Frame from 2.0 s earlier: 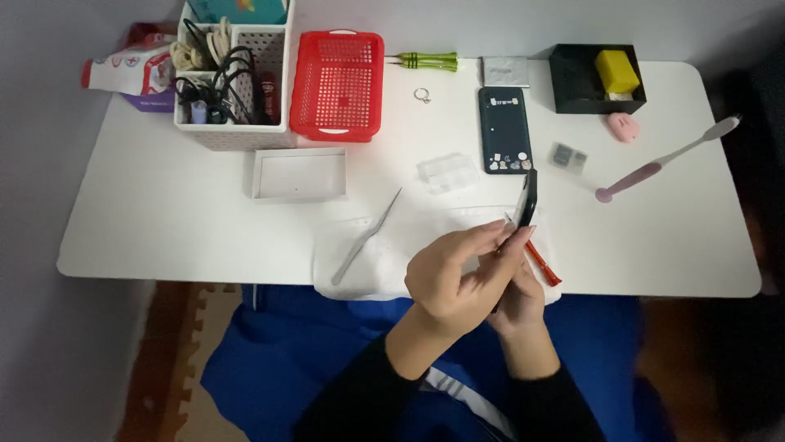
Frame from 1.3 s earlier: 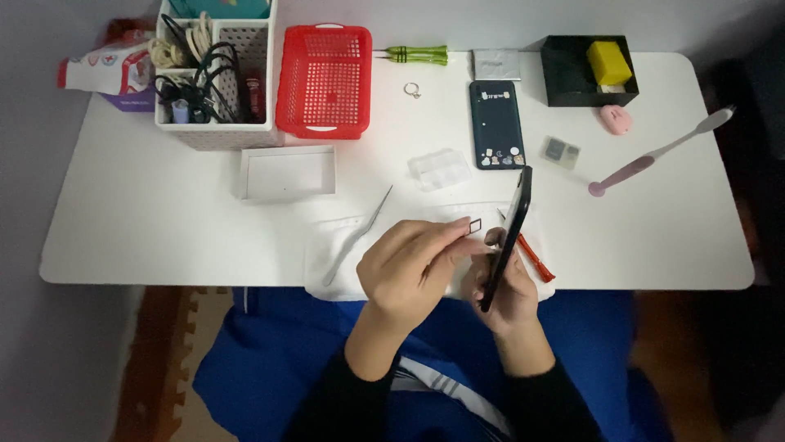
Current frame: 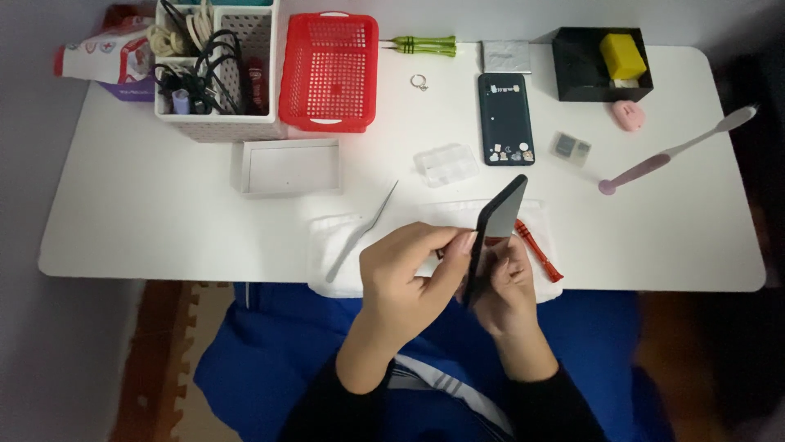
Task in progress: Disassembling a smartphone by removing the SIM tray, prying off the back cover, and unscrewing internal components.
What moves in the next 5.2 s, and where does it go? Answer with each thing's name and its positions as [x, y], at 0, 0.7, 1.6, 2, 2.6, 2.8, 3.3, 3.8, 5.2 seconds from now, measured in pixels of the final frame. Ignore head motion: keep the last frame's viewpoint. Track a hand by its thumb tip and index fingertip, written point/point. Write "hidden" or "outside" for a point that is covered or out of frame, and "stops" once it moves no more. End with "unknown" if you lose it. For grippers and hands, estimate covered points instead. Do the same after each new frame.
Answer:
black smartphone: [494, 239] [487, 234] [475, 235] [485, 243] [481, 240] [483, 237] [479, 239] [478, 252] [466, 299]
small SIM card tray: [444, 252] [444, 227] hidden hidden hidden hidden hidden hidden hidden
pink and white toothbrush: [677, 151] [677, 151] [677, 151] [677, 151] [677, 151] [677, 151] [677, 151] [677, 151] [699, 167]
left hand: [472, 236]/[471, 234] [423, 228]/[469, 204] [436, 205]/[439, 248] [449, 204]/[457, 249] [447, 212]/[447, 258] [449, 211]/[455, 249] [433, 214]/[464, 210] [426, 229]/[472, 178] [432, 288]/[409, 234]
right hand: [503, 263]/[489, 254] [502, 262]/[499, 244] [485, 253]/[487, 234] [490, 253]/[487, 235] [485, 251]/[486, 230] [487, 247]/[489, 222] [489, 252]/[485, 234] [473, 264]/[475, 254] [643, 172]/[646, 176]

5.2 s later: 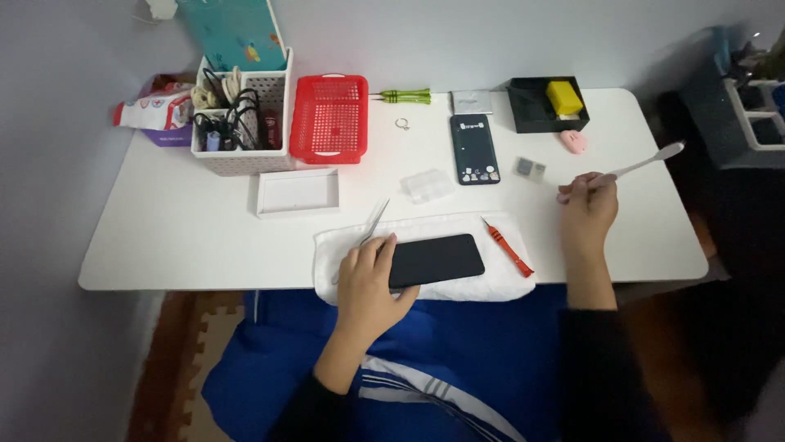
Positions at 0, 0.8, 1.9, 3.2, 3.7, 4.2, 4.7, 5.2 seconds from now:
pink and white toothbrush: [621, 172] [487, 267] [491, 256] [458, 282] [478, 271] [474, 274] [448, 294] [497, 282]
left hand: [416, 283]/[394, 237] [427, 273]/[406, 243] [390, 289]/[393, 289] [390, 288]/[388, 289] [420, 293]/[410, 259] [421, 292]/[420, 277] [412, 289]/[417, 280] [410, 287]/[415, 277]
right hand: [584, 181]/[585, 184] [488, 283]/[480, 253] [495, 286]/[490, 253] [474, 306]/[467, 278] [487, 296]/[485, 268] [487, 305]/[477, 272] [466, 315]/[453, 287] [505, 309]/[501, 279]

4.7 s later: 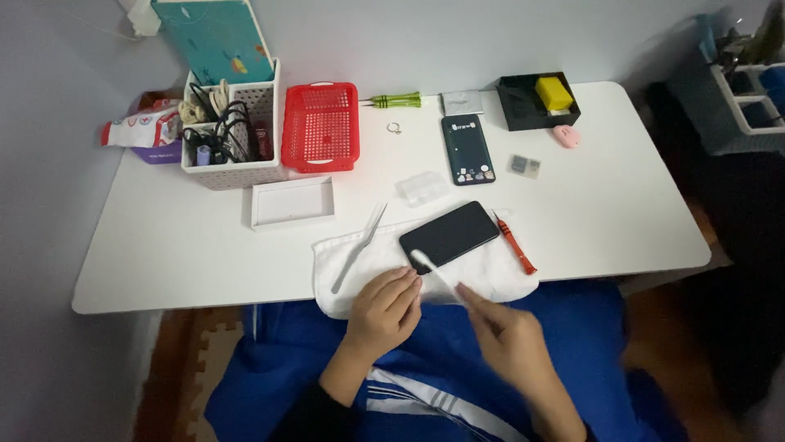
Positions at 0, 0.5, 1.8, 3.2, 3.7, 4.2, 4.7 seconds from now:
pink and white toothbrush: [455, 293] [505, 278] [433, 291] [447, 322] [468, 312] [447, 304] [457, 288]
left hand: [418, 290]/[423, 281] [417, 288]/[421, 279] [414, 289]/[415, 280] [410, 290]/[403, 291] stops
right hand: [474, 314]/[459, 287] [513, 306]/[508, 276] [452, 319]/[435, 288] [463, 353]/[450, 322] [481, 340]/[473, 308] [460, 333]/[449, 302] [470, 312]/[461, 282]

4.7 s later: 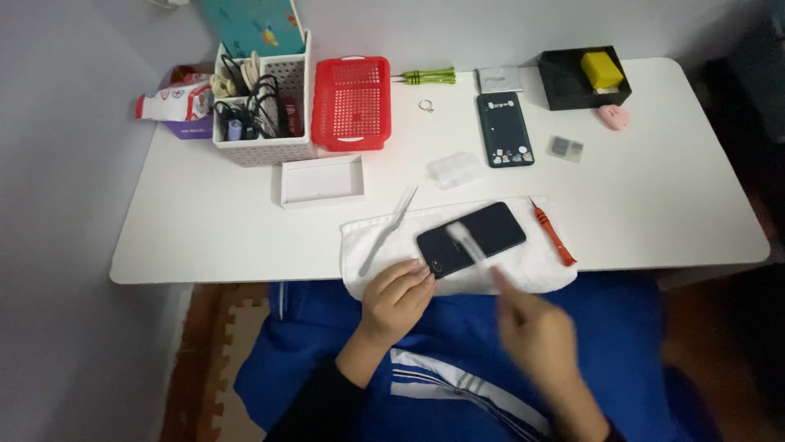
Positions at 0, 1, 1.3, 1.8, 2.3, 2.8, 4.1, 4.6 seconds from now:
pink and white toothbrush: [491, 276] [520, 302] [556, 282] [479, 272] [516, 254] [454, 276] [544, 259] [529, 279]
right hand: [503, 302]/[495, 270] [539, 328]/[524, 296] [563, 313]/[561, 282] [494, 304]/[482, 271] [527, 284]/[520, 252] [475, 302]/[459, 271] [550, 292]/[547, 259] [539, 308]/[533, 276]

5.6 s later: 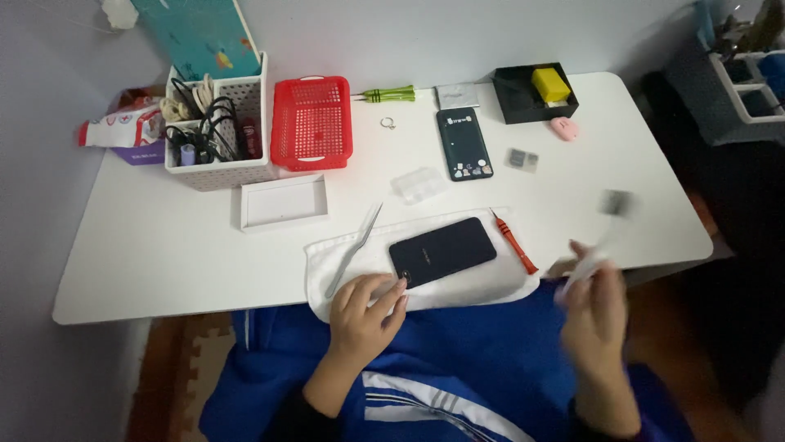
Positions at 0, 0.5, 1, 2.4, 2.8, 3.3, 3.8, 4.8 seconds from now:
black smartphone: [443, 252] [443, 252] [443, 252] [440, 229] [442, 235] [438, 223] [424, 217] [423, 213]
pink and white toothbrush: [592, 257] [578, 162] stops
left hand: [403, 292]/[405, 284] [406, 292]/[407, 283] [425, 303]/[394, 263] [420, 262]/[406, 214] [414, 272]/[417, 207] [417, 249]/[434, 188] [384, 187]/[436, 189] [389, 176]/[437, 179]
right hand: [577, 278]/[573, 252] [555, 189]/[553, 186] [480, 278]/[486, 237] [463, 253]/[475, 213] [467, 256]/[483, 214] [460, 258]/[438, 196] [444, 216]/[435, 193] [408, 255]/[408, 209]

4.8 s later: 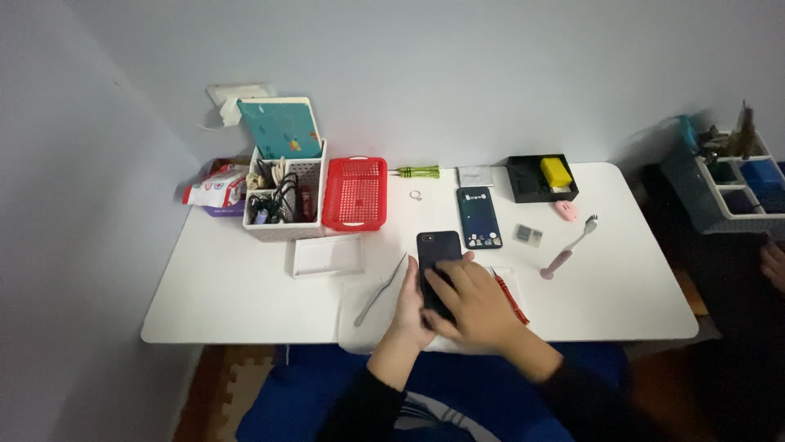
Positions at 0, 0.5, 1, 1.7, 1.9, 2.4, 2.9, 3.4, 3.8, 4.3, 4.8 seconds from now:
black smartphone: [439, 276] [434, 276] [428, 273] [456, 276] [456, 283] [433, 266] [424, 230] [409, 223] [402, 219] [398, 215] [409, 211]
left hand: [414, 246]/[451, 251] [407, 252]/[448, 247] [407, 256]/[447, 247] [463, 325]/[457, 306] [451, 340]/[451, 327] [409, 299]/[402, 284] [420, 258]/[405, 256] [393, 247]/[382, 242] [413, 242]/[380, 234] [412, 240]/[382, 241] [409, 236]/[387, 234]
right hand: [425, 310]/[427, 274] [425, 296]/[421, 276] [436, 319]/[439, 294] [492, 271]/[424, 264] [493, 272]/[427, 268] [448, 273]/[463, 241] [440, 198]/[441, 192] [436, 199]/[439, 194] [417, 195]/[418, 190] [417, 194]/[412, 190] [424, 194]/[423, 182]

